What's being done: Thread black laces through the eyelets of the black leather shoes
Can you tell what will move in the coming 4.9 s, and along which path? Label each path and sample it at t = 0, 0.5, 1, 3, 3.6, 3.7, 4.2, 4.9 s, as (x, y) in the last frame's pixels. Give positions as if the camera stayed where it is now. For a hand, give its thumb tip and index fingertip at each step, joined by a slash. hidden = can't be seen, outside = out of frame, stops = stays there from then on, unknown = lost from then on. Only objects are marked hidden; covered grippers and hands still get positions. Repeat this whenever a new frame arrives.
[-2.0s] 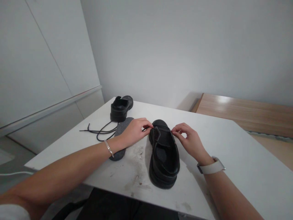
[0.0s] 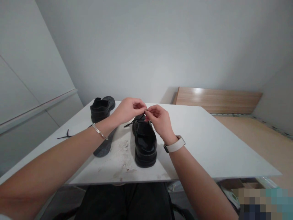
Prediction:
black leather shoe: (145, 142) (145, 142) (145, 142) (138, 140) stops
black shoelace: (140, 117) (139, 118) (140, 117) (140, 49) (143, 50) (140, 52) (135, 111) (136, 118)
left hand: (147, 111)/(146, 112) (141, 106)/(143, 105) (140, 117)/(140, 119) (144, 127)/(146, 123) (156, 83)/(138, 60) (166, 53)/(142, 30) (91, 28)/(91, 37) (113, 99)/(113, 100)
right hand: (145, 112)/(147, 112) (146, 111)/(145, 109) (144, 113)/(142, 113) outside outside outside (198, 32)/(191, 32) (153, 111)/(152, 109)

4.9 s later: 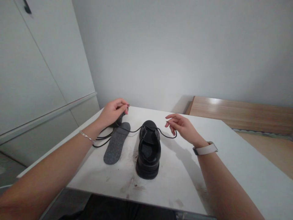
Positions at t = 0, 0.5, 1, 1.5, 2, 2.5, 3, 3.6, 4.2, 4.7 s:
black shoelace: (149, 128) (150, 128) (150, 129) (150, 128) (150, 129) (151, 130) (151, 130) (157, 121) (161, 109) (157, 117)
left hand: (128, 107)/(128, 108) (140, 131)/(141, 132) (139, 130)/(141, 131) (141, 129)/(142, 130) (142, 130)/(142, 131) (147, 129)/(146, 127) (144, 130)/(144, 134) (151, 88)/(149, 86) (169, 82)/(163, 81) (159, 90)/(156, 84)
right hand: (168, 123)/(167, 120) (159, 132)/(159, 134) (159, 131)/(157, 133) (158, 131)/(157, 133) (160, 132)/(156, 133) (150, 139)/(154, 132) (159, 137)/(156, 137) (165, 99)/(164, 100) (160, 77)/(160, 79) (170, 87)/(169, 93)

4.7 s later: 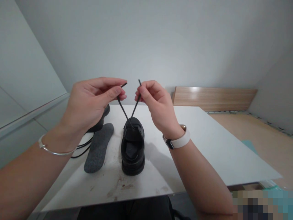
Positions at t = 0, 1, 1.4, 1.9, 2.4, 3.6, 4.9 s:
black shoelace: (130, 118) (132, 126) (132, 126) (133, 127) (132, 127) (130, 121) (133, 129)
left hand: (127, 89)/(123, 82) (115, 119)/(117, 118) (122, 130)/(124, 131) (125, 130)/(127, 131) (127, 132)/(129, 133) (131, 101)/(131, 105) (113, 124)/(114, 124)
right hand: (138, 85)/(140, 90) (149, 123)/(151, 122) (144, 130)/(143, 131) (142, 130)/(138, 132) (138, 132)/(135, 132) (125, 99)/(127, 101) (153, 123)/(153, 123)

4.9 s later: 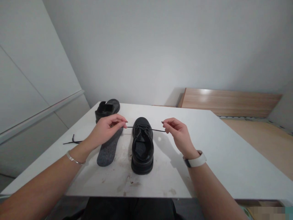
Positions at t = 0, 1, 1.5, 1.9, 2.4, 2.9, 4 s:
left hand: (126, 123)/(126, 123) (138, 134)/(141, 132) (137, 134)/(137, 137) (140, 113)/(139, 116) (144, 125)/(144, 116) (149, 132)/(148, 133) (137, 129)/(133, 132)
right hand: (164, 124)/(164, 124) (148, 134)/(144, 131) (149, 135)/(145, 137) (151, 116)/(149, 118) (142, 120)/(143, 121) (141, 122)/(140, 123) (159, 129)/(159, 131)

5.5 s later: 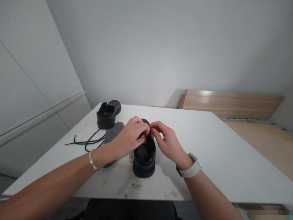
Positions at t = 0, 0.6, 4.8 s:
black shoelace: (148, 131) (147, 130) (211, 119)
left hand: (145, 133)/(147, 136) (147, 133)/(148, 135) (105, 137)/(105, 137)
right hand: (152, 130)/(148, 131) (148, 130)/(145, 131) (212, 163)/(208, 159)

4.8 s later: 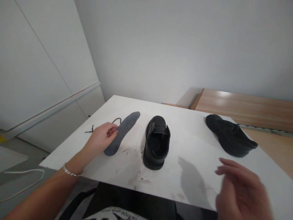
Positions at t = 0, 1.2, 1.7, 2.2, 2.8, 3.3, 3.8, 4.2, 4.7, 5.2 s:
black leather shoe: (157, 142) (159, 148) (158, 150) (159, 152) (159, 151) (158, 150) (156, 150) stops
black shoelace: (103, 126) (103, 126) (103, 126) (103, 126) (103, 126) (103, 126) (109, 130) (115, 133) (134, 145) (164, 125)
gray insole: (122, 133) (207, 169) hidden hidden hidden hidden hidden hidden hidden hidden
left hand: (118, 131)/(118, 131) (157, 125)/(154, 129) (156, 126)/(154, 130) (156, 126)/(155, 130) (156, 126)/(155, 130) (128, 130)/(132, 127) (100, 134)/(99, 134) (127, 123)/(125, 122) (118, 77)/(117, 72) (90, 63)/(98, 71)
right hand: (231, 178)/(227, 172) (177, 159)/(183, 168) (155, 141)/(155, 137) (159, 144)/(160, 139) (158, 155)/(151, 137) unknown

